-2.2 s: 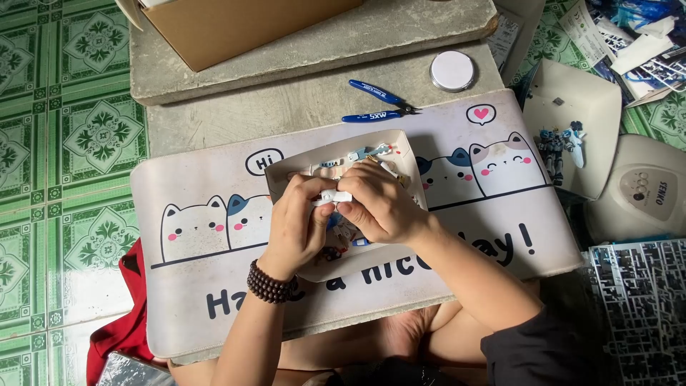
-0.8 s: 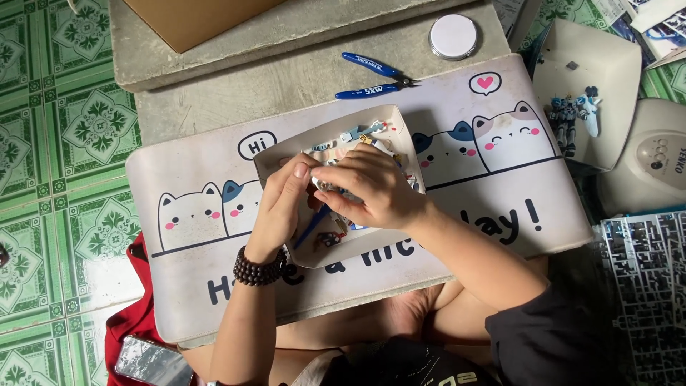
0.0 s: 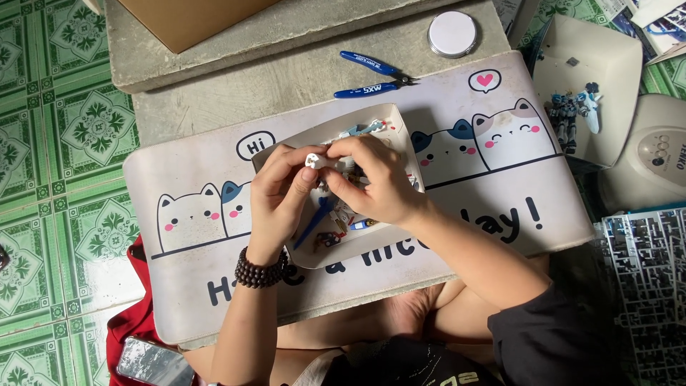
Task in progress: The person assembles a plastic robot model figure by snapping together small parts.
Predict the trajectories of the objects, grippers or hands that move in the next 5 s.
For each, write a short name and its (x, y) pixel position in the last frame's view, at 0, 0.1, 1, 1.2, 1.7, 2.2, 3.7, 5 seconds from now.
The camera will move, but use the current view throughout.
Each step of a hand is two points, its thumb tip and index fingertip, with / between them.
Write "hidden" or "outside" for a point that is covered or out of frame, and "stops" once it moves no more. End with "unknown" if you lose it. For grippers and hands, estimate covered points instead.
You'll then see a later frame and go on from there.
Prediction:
long white plastic model part: (319, 162) (323, 159) (354, 128) (358, 124) (362, 113) (363, 113) (348, 133) (338, 143)
small white plastic joint piece: hidden hidden hidden hidden hidden hidden (331, 147) (328, 165)
left hand: (313, 165)/(324, 149) (316, 164)/(325, 143) (306, 178)/(329, 162) (310, 184)/(323, 202) (330, 178)/(336, 170) (341, 182)/(339, 177) (331, 171)/(337, 147) (322, 174)/(324, 174)
right hand: (326, 170)/(326, 156) (325, 167)/(324, 152) (343, 133)/(344, 113) (347, 128)/(349, 108) (355, 124)/(357, 104) (358, 124)/(357, 102) (347, 140)/(347, 122) (339, 142)/(333, 155)

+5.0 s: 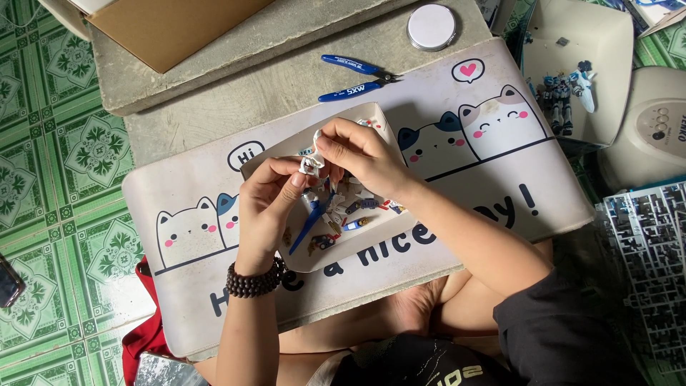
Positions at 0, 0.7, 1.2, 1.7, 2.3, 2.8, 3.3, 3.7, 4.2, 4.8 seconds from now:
long white plastic model part: (318, 142) (319, 149) (320, 144) (345, 135) (363, 134) (360, 139) (361, 141) (366, 138) stops
left hand: (304, 175)/(307, 174) (296, 173)/(303, 177) (291, 168)/(284, 150) (303, 179)/(311, 166) (315, 199)/(337, 195) (344, 202)/(353, 177) (388, 231)/(395, 193) (394, 230)/(403, 198) (379, 212)/(386, 197) (371, 213)/(385, 203)
right hand: (319, 141)/(315, 154) (326, 136)/(307, 139) (324, 137)/(319, 132) (347, 138)/(347, 129) (366, 133)/(362, 124) (365, 138)/(362, 127) (365, 141)/(362, 130) (365, 135)/(363, 135) (368, 131)/(367, 131) (368, 131)/(365, 131)

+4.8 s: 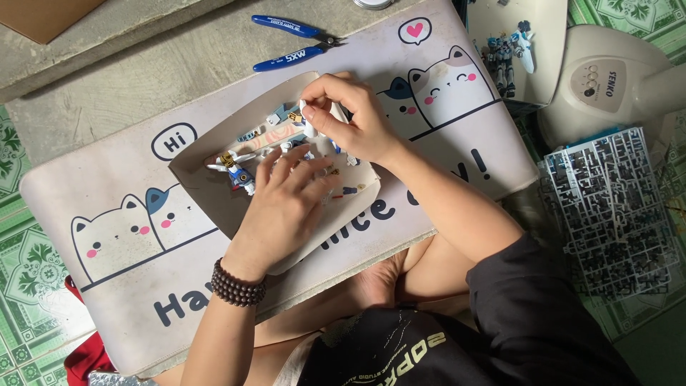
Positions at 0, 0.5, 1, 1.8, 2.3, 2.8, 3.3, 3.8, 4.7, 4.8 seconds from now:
long white plastic model part: (305, 116) (305, 118) (302, 120) (296, 123) (296, 125) (299, 125) (318, 81) (334, 66) stops
white cardboard parts tray: (275, 172) (275, 172) (266, 169) stops
left hand: (319, 198)/(333, 185) (332, 205)/(339, 189) (237, 191)/(256, 192) (248, 207)/(263, 211) (239, 198)/(256, 200) (216, 182)/(233, 171) (216, 185)/(238, 175) (211, 184)/(235, 150) (233, 188)/(240, 140) (236, 184)/(244, 144)
right hand: (304, 109)/(300, 109) (304, 112)/(300, 112) (302, 115)/(299, 111) (300, 126)/(295, 119) (300, 128)/(294, 120) (301, 124)/(299, 118) (326, 74)/(316, 74) (343, 55)/(324, 62) (347, 52)/(335, 58) (346, 50)/(337, 51)

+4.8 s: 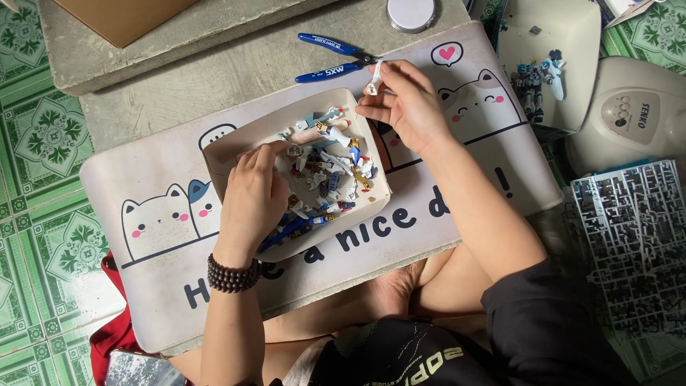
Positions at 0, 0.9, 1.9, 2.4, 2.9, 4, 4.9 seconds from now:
long white plastic model part: (374, 78) (369, 78) (361, 91) (346, 108) (345, 109) (345, 117) (322, 175)
left hand: (272, 181)/(284, 146) (258, 174)/(259, 139) (271, 180)/(278, 162) (270, 180)/(279, 157) (272, 179)/(280, 158) (273, 177)/(282, 163) (318, 181)/(315, 169)
right hand: (385, 70)/(376, 69) (377, 71)/(369, 71) (367, 85)/(357, 74) (347, 105)/(342, 95) (347, 108)/(343, 98) (333, 131)/(340, 104) (317, 187)/(314, 162)

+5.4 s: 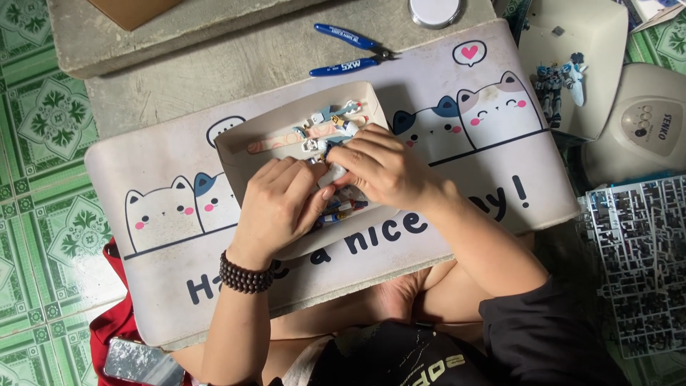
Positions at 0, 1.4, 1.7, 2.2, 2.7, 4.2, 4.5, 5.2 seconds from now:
long white plastic model part: (333, 174) (344, 118) (346, 122) (343, 126) (340, 128) (343, 129) stops
left hand: (329, 187)/(322, 175) (309, 175)/(309, 160) (309, 159)/(307, 151) (311, 159)/(310, 152) (291, 164)/(304, 134) (316, 169)/(330, 144) (312, 166)/(321, 144) (310, 175)/(323, 160)
right hand: (327, 177)/(320, 153) (346, 124)/(338, 107) (346, 123)/(336, 95) (342, 135)/(336, 114) (343, 133)/(334, 116) (344, 136)/(335, 118) (344, 137)/(338, 120) (345, 137)/(335, 128)

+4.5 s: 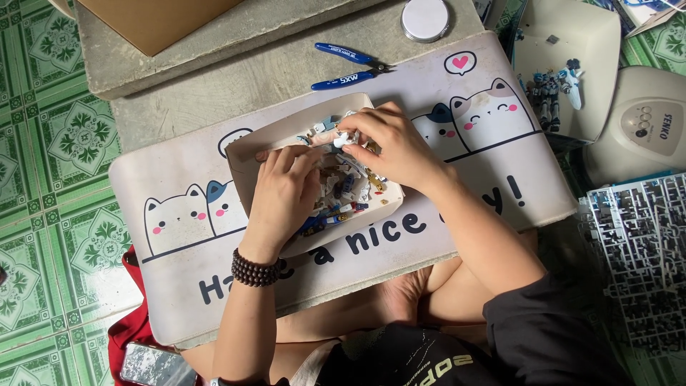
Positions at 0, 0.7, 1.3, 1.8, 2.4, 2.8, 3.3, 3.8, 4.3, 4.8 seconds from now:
left hand: (315, 173)/(324, 153) (315, 182)/(327, 169) (325, 173)/(313, 158) (318, 178)/(320, 168) (316, 172)/(314, 163) (324, 174)/(318, 163) (320, 169)/(303, 155) stops
right hand: (344, 146)/(338, 131) (345, 146)/(335, 138) (344, 151)/(333, 142) (344, 152)/(335, 142) (342, 167)/(327, 148) (339, 168)/(325, 145) (340, 162)/(327, 155) (342, 159)/(327, 156) (341, 158)/(328, 158) (342, 159)/(330, 161)

